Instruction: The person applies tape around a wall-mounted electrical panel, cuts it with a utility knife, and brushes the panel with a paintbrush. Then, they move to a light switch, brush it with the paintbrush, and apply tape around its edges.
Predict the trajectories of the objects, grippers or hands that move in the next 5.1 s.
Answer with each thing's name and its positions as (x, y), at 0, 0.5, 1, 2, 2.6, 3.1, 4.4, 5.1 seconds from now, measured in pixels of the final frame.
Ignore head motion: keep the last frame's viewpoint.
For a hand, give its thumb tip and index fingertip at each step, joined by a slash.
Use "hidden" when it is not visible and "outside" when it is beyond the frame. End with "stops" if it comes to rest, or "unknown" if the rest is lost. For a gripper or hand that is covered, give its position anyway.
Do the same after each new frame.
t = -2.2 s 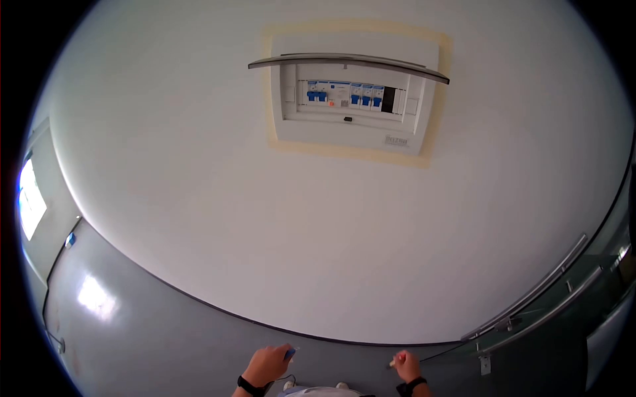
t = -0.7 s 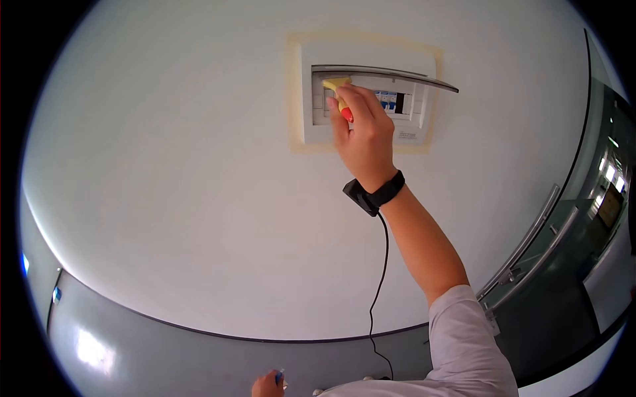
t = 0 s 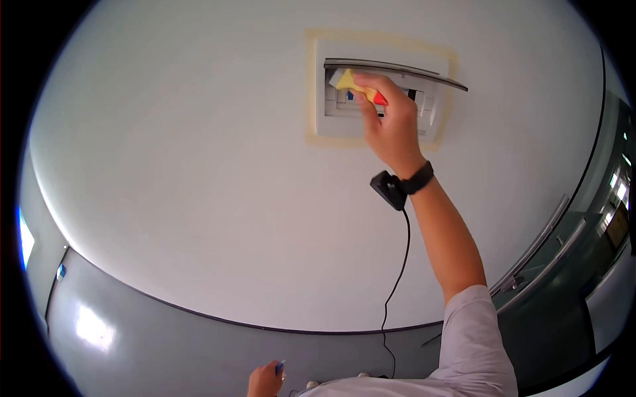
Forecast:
yellow paintbrush with red tip: (356, 86) (347, 106) (352, 115) (357, 119) (360, 111) (376, 116) (365, 109) (345, 123)
right hand: (361, 91)/(361, 79) (353, 106)/(347, 98) (359, 118)/(361, 114) (366, 105)/(369, 109) (369, 99)/(371, 101) (382, 115)/(383, 113) (369, 106)/(372, 107) (348, 119)/(358, 123)

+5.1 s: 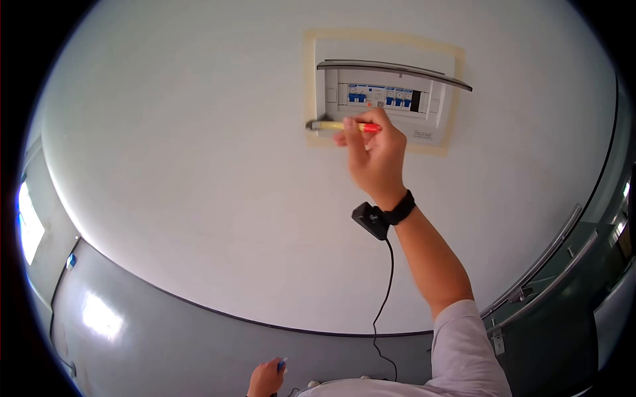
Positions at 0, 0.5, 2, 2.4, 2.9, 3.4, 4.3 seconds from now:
yellow paintbrush with red tip: (341, 126) (405, 137) (345, 228) (392, 278) (437, 213) (381, 233) (475, 164)
blue utility knife: (281, 365) (273, 364) (267, 365) (283, 355) (285, 355) (277, 352) (284, 327)
roll of masking tape: hidden (276, 369) (269, 370) (286, 360) (289, 360) (280, 356) (287, 331)
left hand: (284, 361)/(281, 365) (276, 360)/(274, 365) (269, 361)/(267, 366) (286, 351)/(283, 353) (289, 351)/(288, 352) (281, 348)/(280, 349) (288, 325)/(288, 321)
right hand: (344, 122)/(354, 126) (413, 142)/(417, 140) (350, 231)/(351, 225) (395, 274)/(394, 272) (443, 222)/(443, 213) (378, 259)/(374, 255) (470, 135)/(476, 88)

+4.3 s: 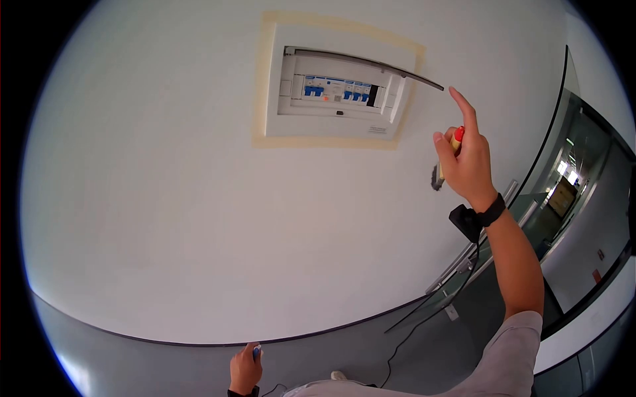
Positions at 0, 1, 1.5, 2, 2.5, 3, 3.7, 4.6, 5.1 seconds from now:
yellow paintbrush with red tip: (446, 160) (419, 132) (396, 127) hidden hidden hidden outside outside outside
blue utility knife: (256, 352) (256, 356) (260, 361) (255, 372) (252, 378) (294, 365) (405, 392) (529, 375) (532, 367)
roll of masking tape: (260, 355) (260, 357) (263, 359) (260, 371) (259, 377) (300, 363) (412, 392) (530, 377) (548, 363)
tinted electrical panel cover: (371, 63) (367, 61) (353, 79) (343, 85) (342, 85) (342, 85) (342, 85) hidden hidden
left hand: (260, 349)/(257, 345) (258, 353)/(256, 348) (262, 357)/(259, 352) (256, 367)/(255, 364) (254, 373)/(255, 369) (301, 361)/(305, 355) (415, 388)/(414, 385) (531, 375)/(532, 374) (534, 368)/(532, 368)
right hand: (441, 133)/(452, 89) (402, 118)/(394, 69) (378, 113)/(375, 84) (352, 145)/(344, 108) (370, 298)/(373, 294) (398, 392)/(399, 392) outside outside outside

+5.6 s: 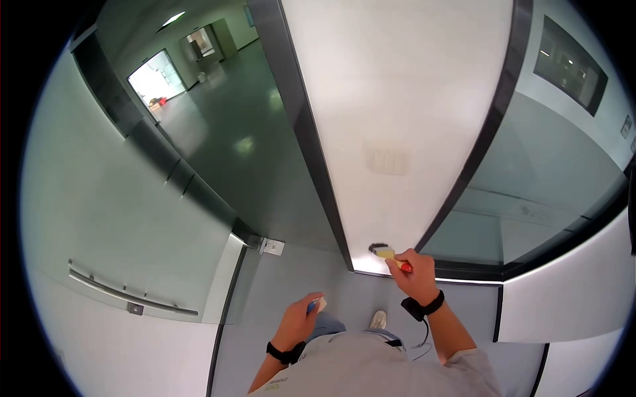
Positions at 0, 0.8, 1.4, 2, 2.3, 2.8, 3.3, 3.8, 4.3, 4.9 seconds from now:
yellow paintbrush with red tip: (391, 257) (400, 166) (422, 187) (428, 202) (412, 218) (414, 197) (435, 199) (420, 224) (386, 236) (367, 191)
blue utility knife: (311, 307) (308, 273) (309, 259) (314, 264) (311, 270) (318, 278) (309, 283) (312, 281) (306, 277) (285, 269)
roll of masking tape: (321, 304) (319, 273) (320, 260) (326, 267) (323, 273) (329, 280) (321, 284) (324, 283) (315, 277) (292, 268)
left hand: (318, 300)/(322, 295) (316, 266)/(321, 263) (318, 254)/(323, 251) (324, 260)/(328, 256) (322, 267)/(326, 263) (329, 274)/(333, 270) (319, 280)/(323, 275) (322, 277)/(325, 274) (312, 275)/(316, 268) (289, 265)/(294, 261)
right hand: (387, 261)/(396, 260) (401, 176)/(408, 172) (426, 202)/(430, 196) (424, 218)/(434, 208) (413, 221)/(419, 215) (411, 217)/(419, 205) (437, 213)/(442, 203) (423, 227)/(425, 226) (400, 247)/(392, 240) (362, 205)/(361, 197)

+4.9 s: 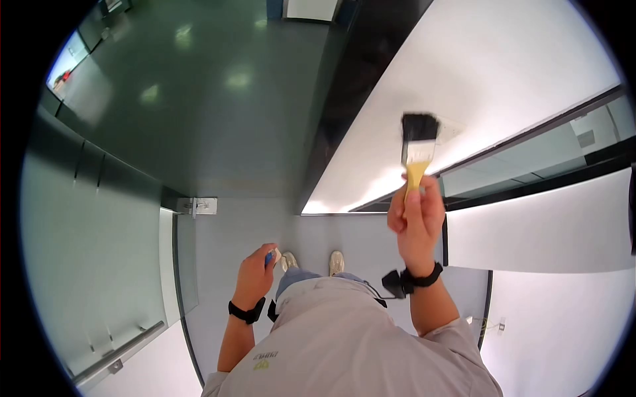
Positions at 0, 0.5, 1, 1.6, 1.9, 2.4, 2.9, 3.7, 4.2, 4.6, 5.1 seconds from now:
yellow paintbrush with red tip: (416, 168) (386, 176) (423, 170) (459, 157) (410, 186) (415, 171) (328, 169) (355, 245) (340, 228) (414, 168) (372, 193)
blue utility knife: (269, 258) (268, 253) (279, 249) (305, 260) (306, 274) (329, 284) (311, 329) (273, 299) (252, 296) (251, 303) (266, 293)
roll of masking tape: (277, 255) (276, 251) (288, 248) (315, 258) (317, 271) (338, 278) (319, 322) (279, 297) (258, 296) (258, 303) (277, 304)
left hand: (274, 252)/(276, 244) (272, 248)/(276, 239) (285, 247)/(288, 237) (313, 256)/(314, 247) (315, 268)/(315, 261) (337, 276)/(336, 267) (316, 319)/(312, 311) (280, 294)/(281, 289) (258, 290)/(260, 283) (254, 296)/(257, 291) (272, 288)/(274, 284)
right hand: (413, 187)/(403, 173) (389, 190)/(378, 193) (426, 183)/(417, 181) (457, 176)/(462, 165) (414, 201)/(417, 190) (411, 185)/(410, 175) (327, 190)/(322, 184) (363, 253)/(367, 251) (352, 246)/(347, 243) (402, 201)/(403, 174) (370, 212)/(369, 192)

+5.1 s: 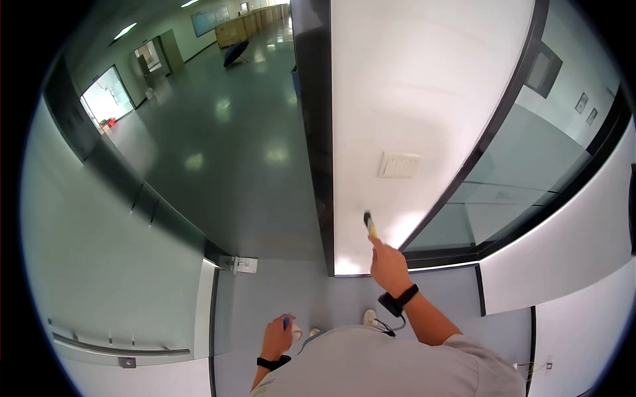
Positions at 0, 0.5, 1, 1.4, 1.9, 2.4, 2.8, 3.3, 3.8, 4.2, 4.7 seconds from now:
yellow paintbrush with red tip: (374, 233) (384, 267) (404, 272) (400, 294) (406, 308) (409, 312) (402, 314) (406, 317) (398, 309) (386, 286) (386, 286)
blue utility knife: (286, 322) (312, 310) (341, 319) (348, 315) (355, 315) (354, 316) (357, 316) (346, 310) (332, 287) (325, 261) (321, 261)
roll of masking tape: (295, 332) hidden hidden hidden hidden hidden hidden (354, 324) (350, 294) (356, 262) (365, 259)
left hand: (292, 317)/(294, 316) (315, 308)/(313, 308) (345, 325)/(338, 322) (357, 322)/(350, 319) (361, 322)/(356, 318) (362, 324)/(357, 322) (366, 325)/(360, 319) (359, 312)/(353, 311) (345, 278)/(346, 279) (335, 248)/(347, 244) (332, 245)/(342, 240)
right hand: (374, 250)/(371, 232) (390, 277)/(384, 265) (400, 280)/(399, 274) (390, 296)/(393, 292) (393, 310)/(389, 304) (402, 316)/(395, 310) (395, 320)/(391, 316) (405, 319)/(395, 318) (403, 310)/(395, 307) (398, 284)/(392, 265) (377, 269)/(378, 255)

